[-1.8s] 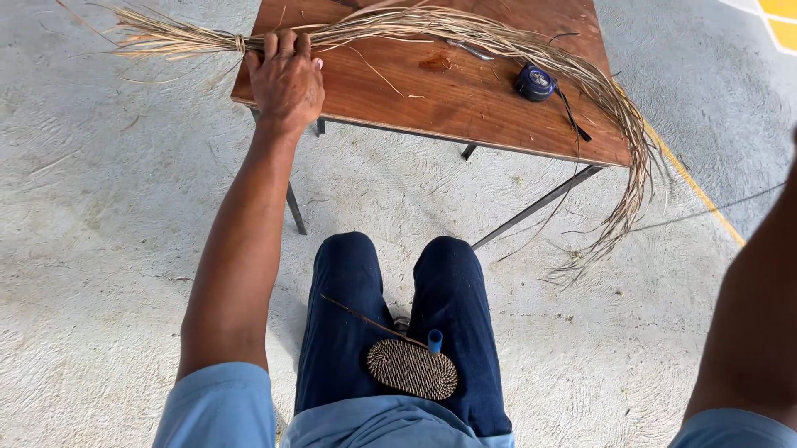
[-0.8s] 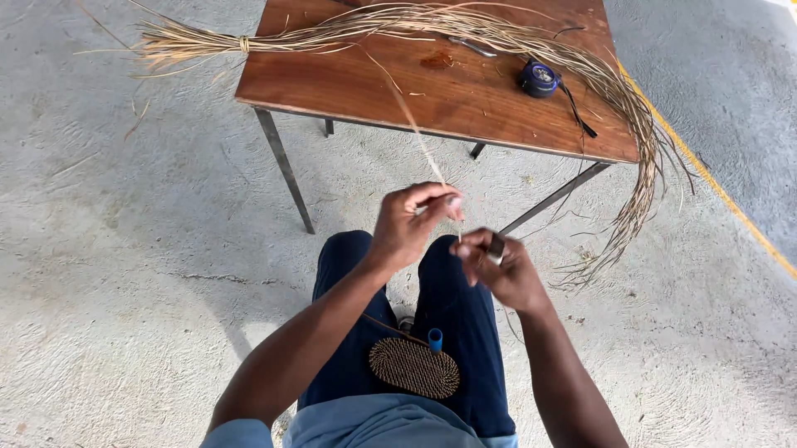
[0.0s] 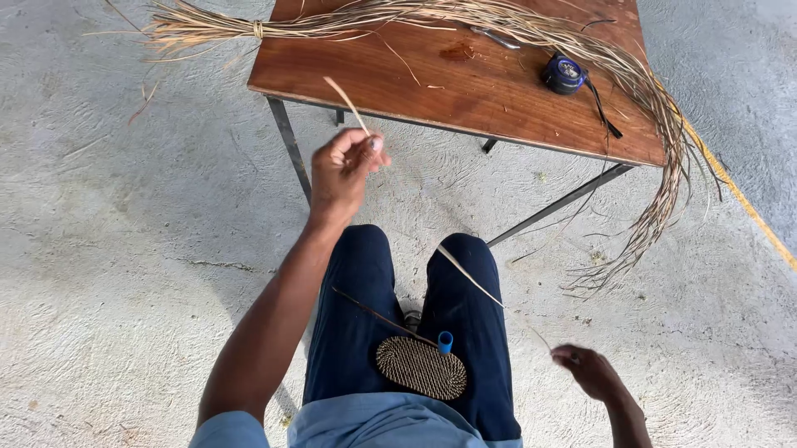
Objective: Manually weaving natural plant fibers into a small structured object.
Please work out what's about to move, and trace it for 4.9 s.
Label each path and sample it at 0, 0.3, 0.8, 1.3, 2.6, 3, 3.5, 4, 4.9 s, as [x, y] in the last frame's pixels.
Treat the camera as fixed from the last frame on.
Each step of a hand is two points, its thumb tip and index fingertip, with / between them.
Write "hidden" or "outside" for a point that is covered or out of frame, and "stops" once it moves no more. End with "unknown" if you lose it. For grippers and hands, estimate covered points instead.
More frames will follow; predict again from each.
knife with white-wrapped wooden handle: [551, 258] [562, 264] [477, 229] [494, 229] [467, 226] [477, 224] [464, 235] [478, 246] [480, 232]
single plant fiber strand: [442, 250] [429, 316] [433, 319] [434, 326] [439, 311] [439, 310] [432, 327] [435, 328] [426, 336]
left hand: [380, 142]/[385, 142] [427, 202]/[434, 195] [452, 244]/[459, 248] [451, 258]/[462, 274] [444, 247]/[440, 231] [434, 240]/[432, 226] [445, 254]/[436, 262] [448, 267]/[444, 274] [429, 269]/[433, 289]
right hand: [559, 353]/[556, 351] [557, 259]/[545, 241] [481, 231]/[469, 217] [491, 234]/[489, 221] [468, 232]/[468, 218] [481, 229]/[476, 216] [464, 242]/[457, 229] [479, 247]/[473, 249] [472, 244]/[468, 227]

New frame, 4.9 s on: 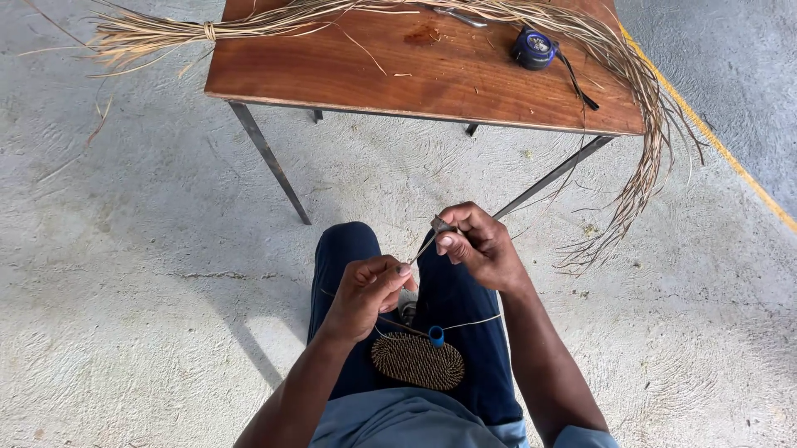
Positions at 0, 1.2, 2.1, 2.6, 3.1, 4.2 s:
knife with white-wrapped wooden handle: [442, 228] [509, 164] [458, 65] stops
oval woven fiber piece: [417, 362] [417, 362] [417, 362] [417, 362] [390, 291] [340, 252]
blue-handled awl: [436, 336] [436, 336] [436, 336] [436, 336] [389, 325] [383, 318]
single plant fiber strand: [405, 336] [362, 333] [396, 323] [441, 250] [561, 162] [361, 214]
left hand: [403, 268]/[409, 289] [354, 256]/[362, 262] [394, 247]/[395, 251] [397, 269]/[401, 260] [379, 284]/[382, 278] [342, 243]/[342, 231]
right hand: [443, 240]/[439, 224] [502, 142]/[500, 144] [412, 176]/[406, 178] [534, 202]/[525, 210] [552, 190]/[541, 188] [374, 263]/[371, 265]

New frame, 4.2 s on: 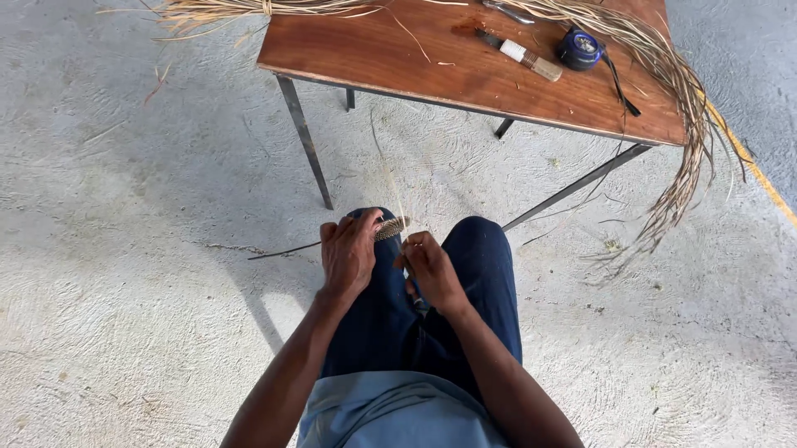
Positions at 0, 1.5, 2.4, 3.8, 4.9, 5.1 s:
blue-handled awl: [417, 300] [421, 218] [416, 225] [546, 295] [430, 213] [427, 214]
single plant fiber strand: [397, 199] [421, 187] [407, 208] [419, 347] [422, 305] [419, 302]
left hand: [378, 225]/[379, 214] [382, 234]/[382, 232] [386, 238]/[385, 234] [390, 233]/[395, 222] stops
right hand: [407, 249]/[403, 250] [399, 213]/[400, 219] [396, 221]/[398, 227] [622, 246]/[604, 233] [405, 205]/[405, 209] [404, 208]/[404, 212]

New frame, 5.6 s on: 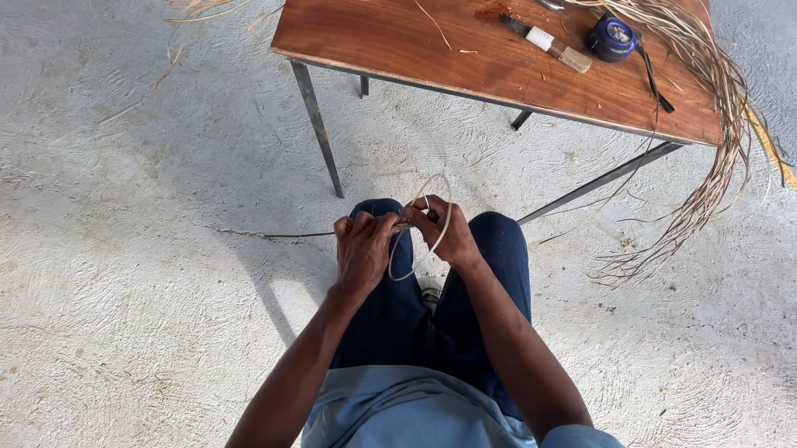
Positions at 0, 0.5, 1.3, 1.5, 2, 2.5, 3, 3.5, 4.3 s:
single plant fiber strand: [440, 236] [419, 222] [411, 214] [418, 207] [477, 287] [412, 256] [478, 269] [495, 300] [389, 291]
right hand: [408, 212]/[409, 214] [406, 214]/[409, 215] [408, 227]/[407, 215] [413, 230]/[412, 226] [414, 237]/[409, 220] [406, 240]/[401, 236] [425, 259]/[422, 257] [420, 282]/[417, 278] [414, 252]/[410, 248]

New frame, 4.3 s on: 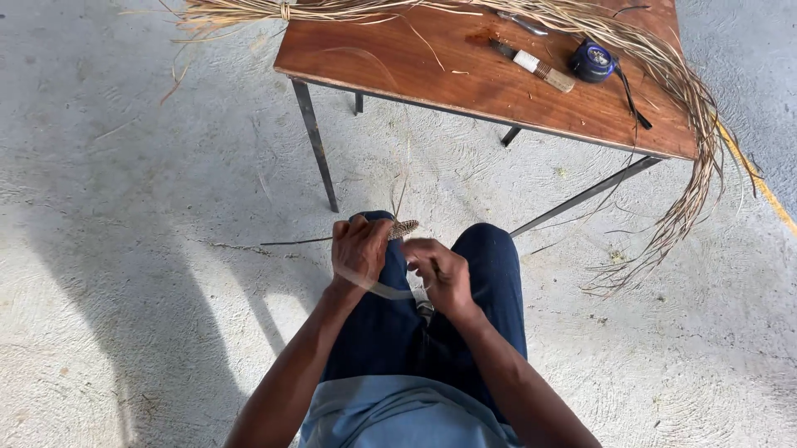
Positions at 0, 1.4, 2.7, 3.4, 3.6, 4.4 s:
oval woven fiber piece: [394, 230] [394, 231] [399, 231] [396, 229] [398, 231] [379, 206]
single plant fiber strand: [389, 292] [431, 322] [417, 189] [379, 119] [379, 128] [425, 272]
left hand: [388, 232]/[390, 225] [388, 232]/[391, 224] [395, 230]/[399, 223] [391, 224]/[401, 209] [395, 223]/[403, 209] [372, 202]/[381, 188]
right hand: [412, 255]/[408, 250] [401, 248]/[401, 229] [417, 231]/[415, 222] [408, 223]/[411, 212] [402, 227]/[405, 220] [547, 272]/[541, 266]

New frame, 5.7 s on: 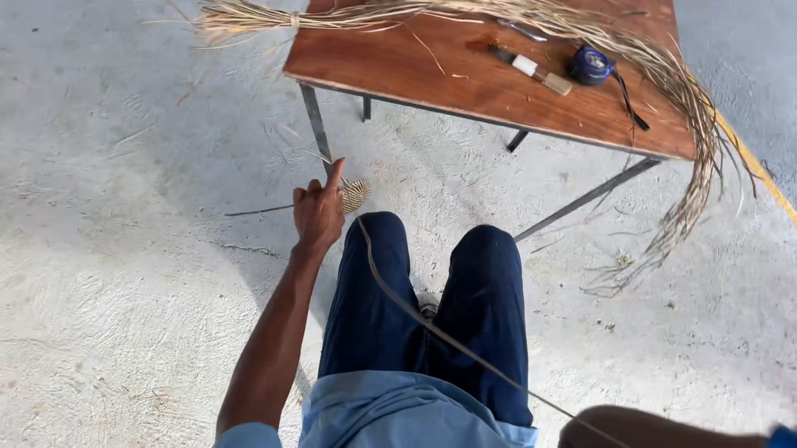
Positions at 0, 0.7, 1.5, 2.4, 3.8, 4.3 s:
oval woven fiber piece: [349, 197] [395, 247] [394, 245] [388, 242] [383, 236] [392, 236]
blue-handled awl: hidden [435, 236] [437, 256] hidden hidden hidden
single plant fiber strand: [423, 321] [424, 306] [434, 376] [476, 371] [398, 405] [330, 364]
left hand: [337, 194]/[340, 160] [381, 241]/[403, 220] [383, 247]/[388, 235] [378, 244]/[384, 236] [375, 238]/[376, 231] [375, 238]/[378, 232]
right hand: [682, 355]/[643, 346] [406, 178]/[404, 179] [423, 199]/[422, 204] [405, 223]/[404, 217] [372, 338]/[355, 330] [381, 262]/[377, 252]

